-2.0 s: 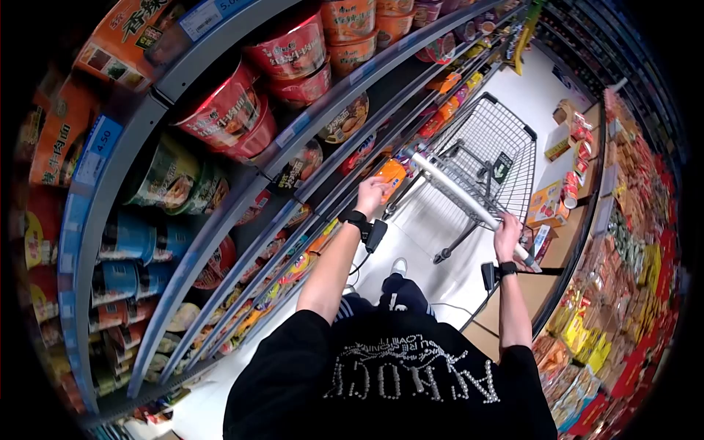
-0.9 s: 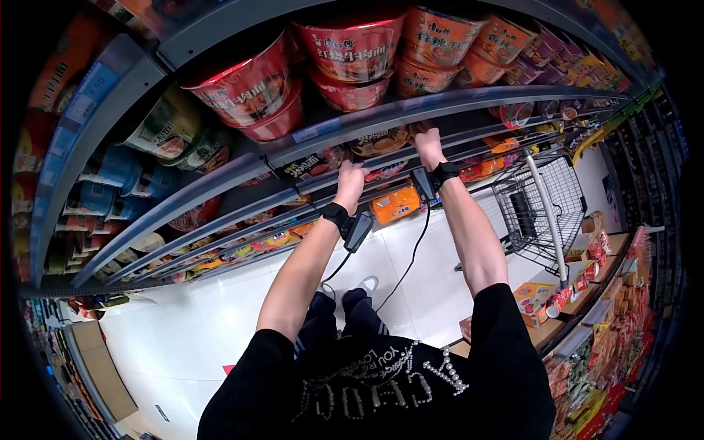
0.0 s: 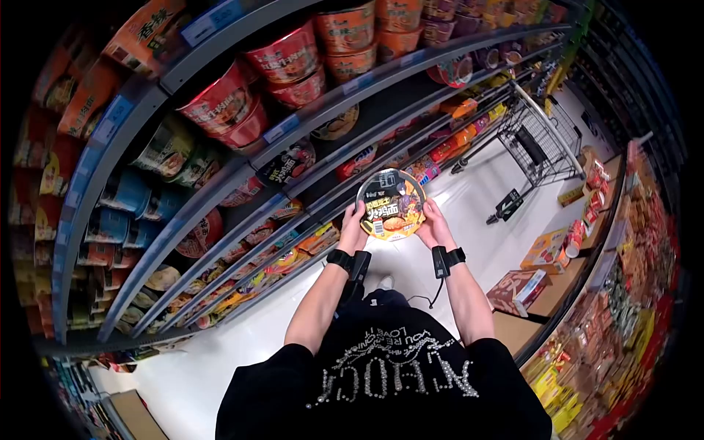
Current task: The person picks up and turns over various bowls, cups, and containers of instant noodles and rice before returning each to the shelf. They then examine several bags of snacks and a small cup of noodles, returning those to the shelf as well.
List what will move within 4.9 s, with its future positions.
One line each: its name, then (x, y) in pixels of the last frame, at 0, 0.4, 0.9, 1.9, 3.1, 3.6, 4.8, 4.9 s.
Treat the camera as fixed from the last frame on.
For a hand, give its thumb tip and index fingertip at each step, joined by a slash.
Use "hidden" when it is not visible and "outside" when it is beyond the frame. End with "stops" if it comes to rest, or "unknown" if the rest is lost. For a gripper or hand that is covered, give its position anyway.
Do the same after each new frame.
black and yellow noodle bowl: (391, 203) (415, 216) (414, 213) (374, 162) (344, 132) stops
left hand: (359, 198)/(365, 200) (380, 206)/(391, 206) (376, 201)/(387, 201) (343, 167)/(348, 158) (331, 159)/(318, 146) (366, 188)/(370, 182) (436, 90)/(429, 87) (440, 83)/(431, 80)
right hand: (426, 199)/(420, 191) (451, 220)/(441, 208) (448, 220)/(439, 207) (403, 159)/(396, 155) (370, 123)/(369, 119) (425, 178)/(421, 171) (487, 87)/(482, 85) (483, 80)/(479, 78)

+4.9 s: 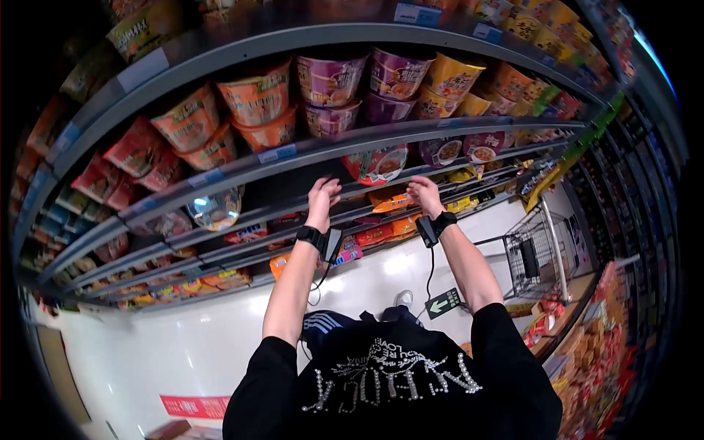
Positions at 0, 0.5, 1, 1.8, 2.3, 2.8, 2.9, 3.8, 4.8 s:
red BIG noodle bowl: (376, 163) (379, 164) (376, 181) (380, 217) (382, 217) (385, 215) (385, 210) (387, 165) (396, 159)
left hand: (333, 181)/(330, 172) (357, 177)/(338, 171) (351, 191)/(345, 184) (343, 227)/(347, 220) (344, 229)/(347, 221) (348, 223)/(349, 217) (352, 216)/(350, 211) (354, 170)/(349, 159) (434, 180)/(424, 167)
right hand: (412, 181)/(410, 176) (404, 156)/(403, 143) (404, 171)/(400, 162) (411, 204)/(404, 202) (413, 203)/(406, 203) (414, 201)/(408, 201) (408, 204)/(404, 199) (406, 157)/(407, 150) (468, 177)/(462, 171)

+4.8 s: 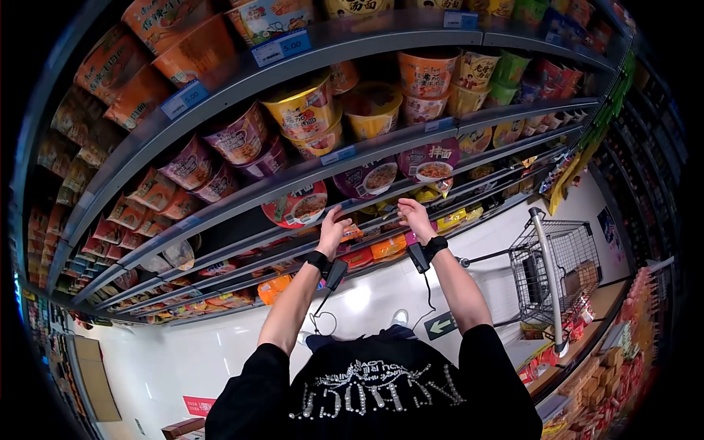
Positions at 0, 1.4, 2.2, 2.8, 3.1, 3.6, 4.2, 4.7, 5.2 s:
purple BIG noodle bowl: (366, 178) (372, 212) (375, 237) (373, 236) (371, 216) (366, 184) stops
left hand: (348, 218)/(342, 203) (354, 225)/(347, 213) (337, 238)/(352, 237) (345, 241)/(349, 234) (350, 227)/(349, 217) (342, 192)/(340, 186) (351, 199)/(345, 197) (364, 226)/(364, 220) (367, 245)/(369, 238)
right hand: (403, 205)/(398, 199) (400, 227)/(400, 205) (412, 222)/(396, 222) (411, 221)/(394, 222) (398, 211)/(393, 203) (385, 181)/(394, 173) (388, 183)/(387, 185) (408, 213)/(404, 211) (435, 228)/(430, 226)

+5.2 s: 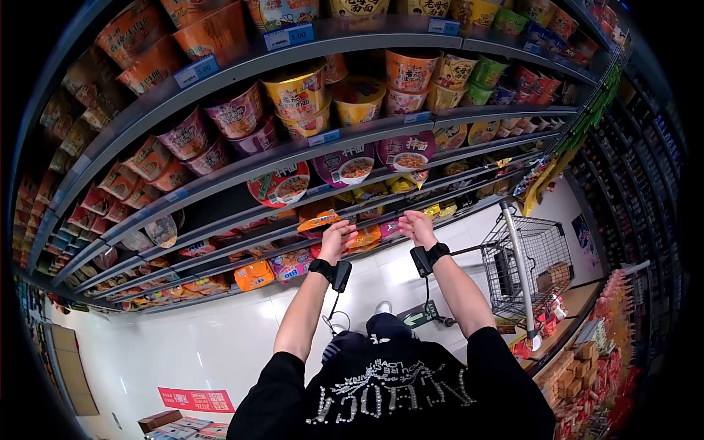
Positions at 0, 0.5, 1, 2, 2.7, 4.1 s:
orange noodle tub: (410, 70) (410, 70) (410, 70) (410, 81) (446, 184) (470, 222)
left hand: (346, 224)/(348, 219) (392, 185)/(390, 179) (416, 103)/(407, 96) (412, 79)/(394, 68) (432, 180)/(429, 172) (460, 218)/(458, 212)
right hand: (409, 212)/(405, 210) (446, 157)/(441, 155) (443, 98)/(437, 91) (433, 85)/(425, 71) (468, 169)/(454, 164) (489, 208)/(478, 206)

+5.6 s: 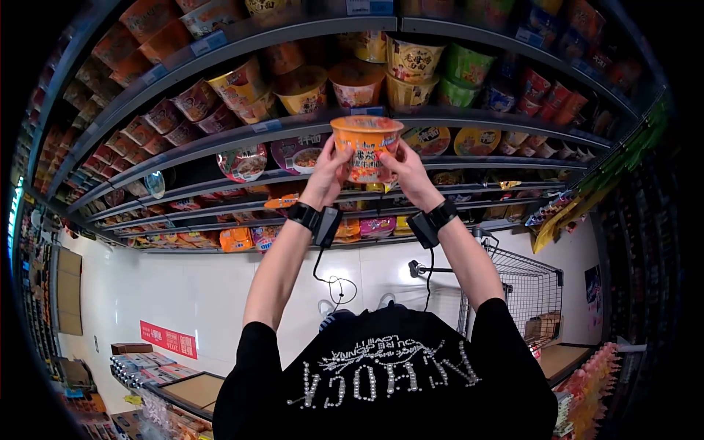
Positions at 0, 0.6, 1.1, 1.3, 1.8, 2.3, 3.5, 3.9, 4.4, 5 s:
orange noodle tub: (366, 148) (349, 66) stops
green noodle tub: (470, 65) (470, 65) (470, 65) (470, 65) (471, 64) (494, 76) (481, 194) (480, 189) (471, 172) (486, 79)
left hand: (350, 145)/(347, 128) (335, 64)/(322, 45) (367, 99)/(370, 97) (417, 127)/(420, 120) (467, 79)/(452, 63) (490, 62)/(470, 58) (468, 157)/(485, 175) (465, 155)/(481, 168) (452, 138)/(473, 160) (466, 71)/(460, 49)
right hand: (382, 151)/(381, 136) (367, 66)/(376, 55) (406, 100)/(402, 98) (442, 130)/(438, 127) (497, 74)/(497, 67) (510, 82)/(506, 67) (521, 196)/(509, 177) (522, 193)/(505, 174) (503, 172)/(499, 164) (493, 92)/(508, 66)

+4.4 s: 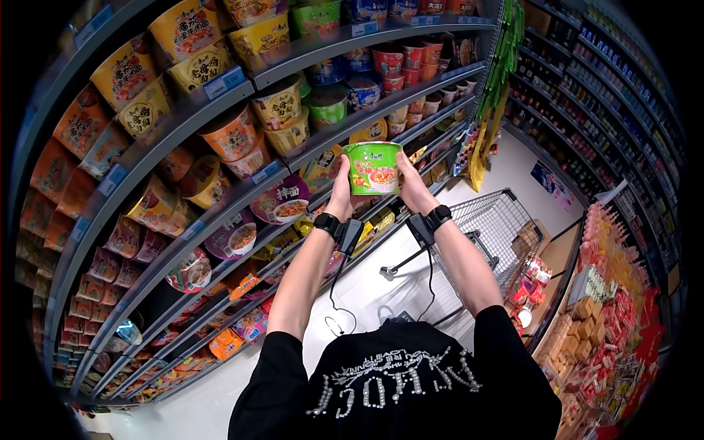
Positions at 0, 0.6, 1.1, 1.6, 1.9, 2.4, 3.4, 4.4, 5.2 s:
green noodle tub: (373, 168) (344, 87) (326, 85) stops
small red noodle cup: (388, 62) (388, 62) (388, 62) (388, 62) (388, 62) (388, 62) (388, 62) (405, 60) (434, 160)
left hand: (342, 152)/(369, 158) (324, 91)/(311, 76) (326, 101)/(315, 93) (339, 128)/(340, 120) (331, 184)/(334, 179) (324, 242)/(325, 235) (379, 144)/(381, 142) (411, 59)/(394, 56) (425, 161)/(418, 158)
right hand: (398, 152)/(393, 147) (354, 95)/(356, 65) (337, 85)/(344, 61) (354, 101)/(357, 91) (371, 170)/(367, 164) (395, 212)/(391, 204) (407, 137)/(402, 133) (418, 60)/(409, 53) (447, 146)/(436, 143)

